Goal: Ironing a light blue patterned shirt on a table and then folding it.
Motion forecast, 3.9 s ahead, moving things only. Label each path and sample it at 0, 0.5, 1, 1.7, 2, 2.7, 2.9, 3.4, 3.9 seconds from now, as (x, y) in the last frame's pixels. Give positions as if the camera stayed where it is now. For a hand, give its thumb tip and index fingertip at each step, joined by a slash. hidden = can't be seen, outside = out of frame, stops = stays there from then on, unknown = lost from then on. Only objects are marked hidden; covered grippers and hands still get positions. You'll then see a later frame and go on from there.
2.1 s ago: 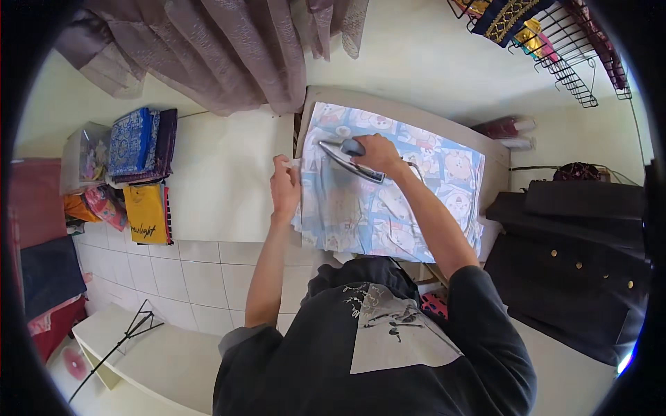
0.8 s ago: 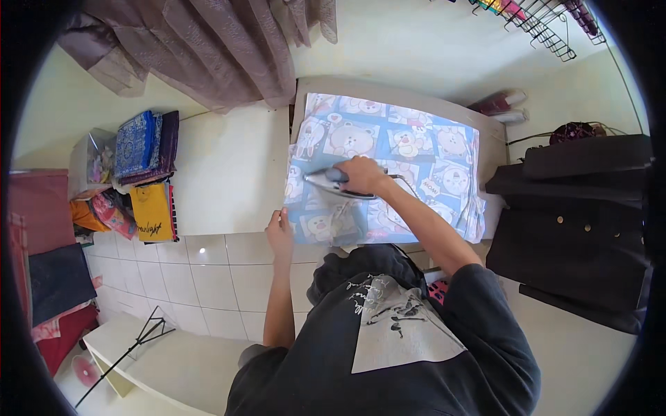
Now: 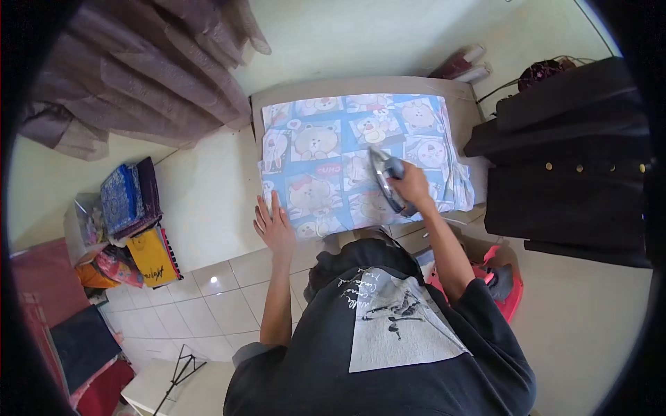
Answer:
light blue cartoon-patterned shirt: (360, 162) (360, 162) (360, 162) (356, 165) (357, 164) (368, 188) (370, 157) (359, 143) (360, 155)
grey and silver iron: (390, 180) (475, 151) (496, 142) (499, 150) stops
left hand: (281, 211)/(274, 194) (276, 185)/(263, 171) (266, 131)/(262, 109) (265, 119)/(259, 116) (264, 114)/(261, 112) (202, 157)/(196, 155) (202, 112)/(197, 109) (251, 78)/(246, 73) (269, 86)/(256, 83)
right hand: (389, 181)/(394, 167) (472, 155)/(468, 155) (490, 153)/(487, 151) (452, 173)/(455, 173) (432, 109)/(431, 97) (523, 140)/(523, 136) (514, 114)/(515, 111) (440, 70)/(439, 67) (427, 83)/(431, 75)

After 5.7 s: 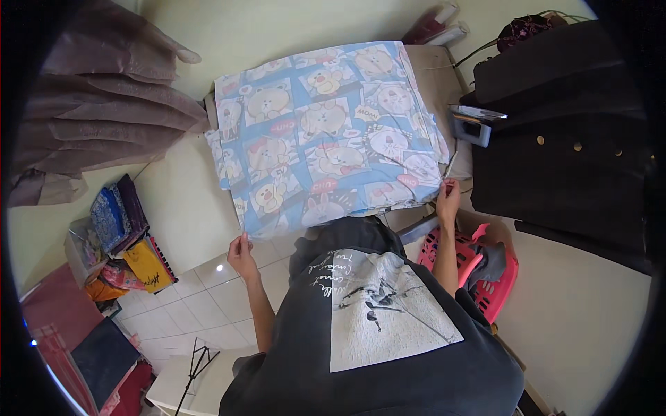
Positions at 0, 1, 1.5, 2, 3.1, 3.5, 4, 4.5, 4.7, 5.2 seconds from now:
left hand: (242, 235)/(245, 237) (249, 244)/(255, 237) (236, 251)/(239, 247) (220, 244)/(226, 236) (250, 248)/(255, 244) (246, 249)/(245, 251) (240, 174)/(235, 177) (241, 170)/(233, 165) (254, 166)/(246, 148) (311, 158)/(308, 134)
right hand: (444, 181)/(445, 184) (411, 197)/(410, 201) (431, 201)/(434, 204) (446, 195)/(449, 191) (441, 204)/(444, 203) (441, 199)/(439, 199) (431, 156)/(436, 154) (437, 155)/(444, 157) (454, 152)/(469, 156) (474, 128)/(475, 130)

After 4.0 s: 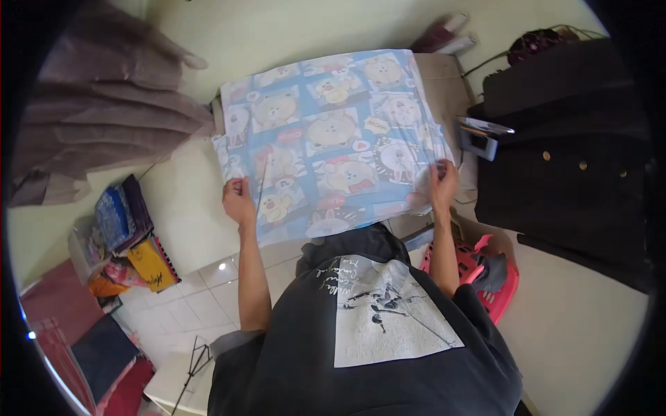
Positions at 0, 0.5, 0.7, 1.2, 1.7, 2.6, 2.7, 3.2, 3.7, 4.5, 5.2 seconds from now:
grey and silver iron: (482, 136) (482, 136) (482, 136) (481, 136) (418, 148) (392, 166) (387, 168) (364, 173) (378, 167) (339, 179) (314, 195)
left hand: (245, 180)/(240, 183) (246, 176)/(239, 171) (259, 173)/(252, 155) (317, 166)/(314, 142) (316, 169)/(311, 143) (306, 173)/(299, 147) (301, 174)/(295, 149) (277, 179)/(270, 158) (266, 180)/(258, 159) (279, 200)/(264, 178) (275, 199)/(251, 174)
right hand: (436, 167)/(441, 165) (442, 166)/(449, 168) (459, 164)/(473, 167) (479, 140)/(481, 141) (422, 140)/(430, 144) (392, 157)/(400, 157) (384, 160)/(393, 158) (364, 167)/(370, 158) (377, 168)/(382, 155) (339, 178)/(347, 168) (320, 196)/(324, 182)

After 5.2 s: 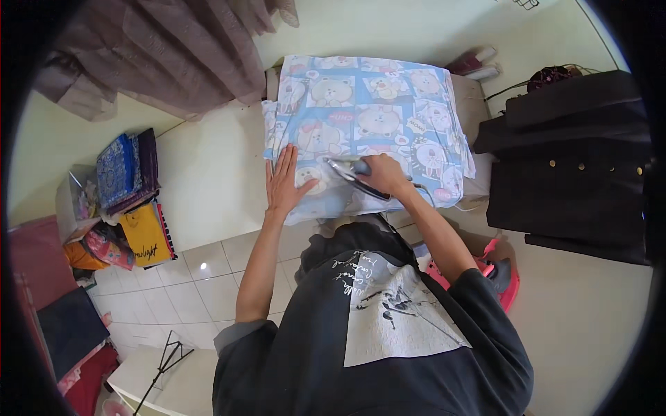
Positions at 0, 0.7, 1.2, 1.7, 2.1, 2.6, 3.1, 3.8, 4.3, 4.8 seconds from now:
light blue cartoon-patterned shirt: (369, 135) (369, 135) (369, 135) (369, 135) (369, 135) (369, 135) (367, 136) (376, 133) (388, 134) (389, 128)
grey and silver iron: (355, 178) (331, 193) (334, 165) (335, 141) (318, 165) (313, 181) (329, 203) (445, 203) (524, 171) (510, 168)
left hand: (312, 177)/(294, 148) (279, 172)/(270, 165) (284, 168)/(283, 152) (301, 183)/(291, 127) (293, 196)/(272, 152) (295, 210)/(276, 195) (290, 217)/(286, 214) (282, 218)/(278, 212) (259, 198)/(233, 187) (270, 140)/(264, 128)
right hand: (358, 181)/(362, 169) (339, 193)/(343, 183) (337, 156)/(344, 145) (340, 138)/(346, 129) (330, 165)/(330, 151) (330, 181)/(328, 167) (338, 207)/(330, 193) (432, 209)/(434, 194) (502, 180)/(503, 176) (488, 178)/(488, 176)

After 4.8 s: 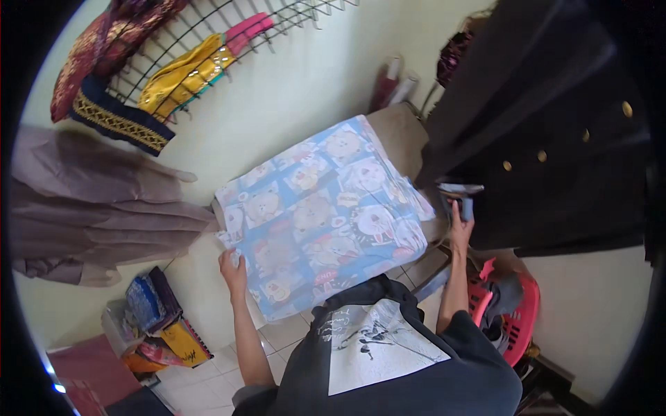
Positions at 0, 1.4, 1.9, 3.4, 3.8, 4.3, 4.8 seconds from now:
light blue cartoon-patterned shirt: (321, 216) (307, 217) (307, 213) (332, 253) (323, 234) (317, 214) (323, 213)
left hand: (240, 257)/(231, 249) (204, 197)/(205, 195) (181, 189)/(183, 183) (249, 258)/(244, 245) (226, 235)/(222, 226) (236, 228)/(230, 214) (278, 289)/(270, 280)
right hand: (455, 205)/(456, 200) (366, 115)/(365, 109) (385, 92)/(384, 89) (393, 195)/(389, 183) (391, 163)/(389, 153) (384, 163)/(381, 148) (408, 219)/(416, 202)

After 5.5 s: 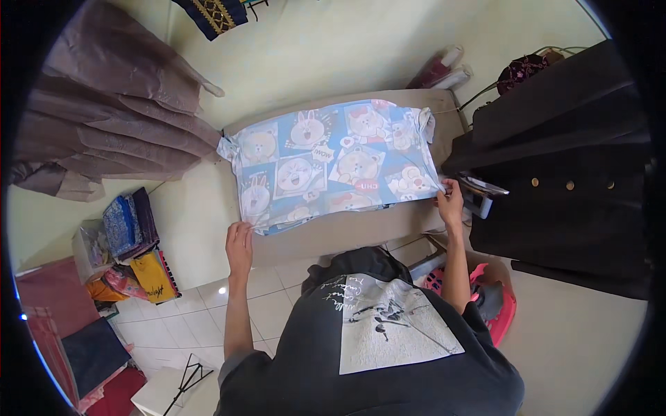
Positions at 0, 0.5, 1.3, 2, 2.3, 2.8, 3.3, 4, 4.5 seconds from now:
left hand: (252, 232)/(250, 228) (245, 159)/(241, 146) (324, 147)/(330, 132) (387, 140)/(391, 124) (391, 147)/(397, 135) (405, 140)/(402, 130) (403, 121)/(397, 121) (240, 152)/(236, 132) (307, 151)/(307, 138)
right hand: (438, 193)/(443, 184) (418, 134)/(423, 119) (432, 126)/(438, 118) (410, 145)/(422, 133) (414, 176)/(430, 164) (426, 200)/(432, 203) (424, 188)/(435, 175) (334, 143)/(328, 123) (424, 123)/(436, 114)

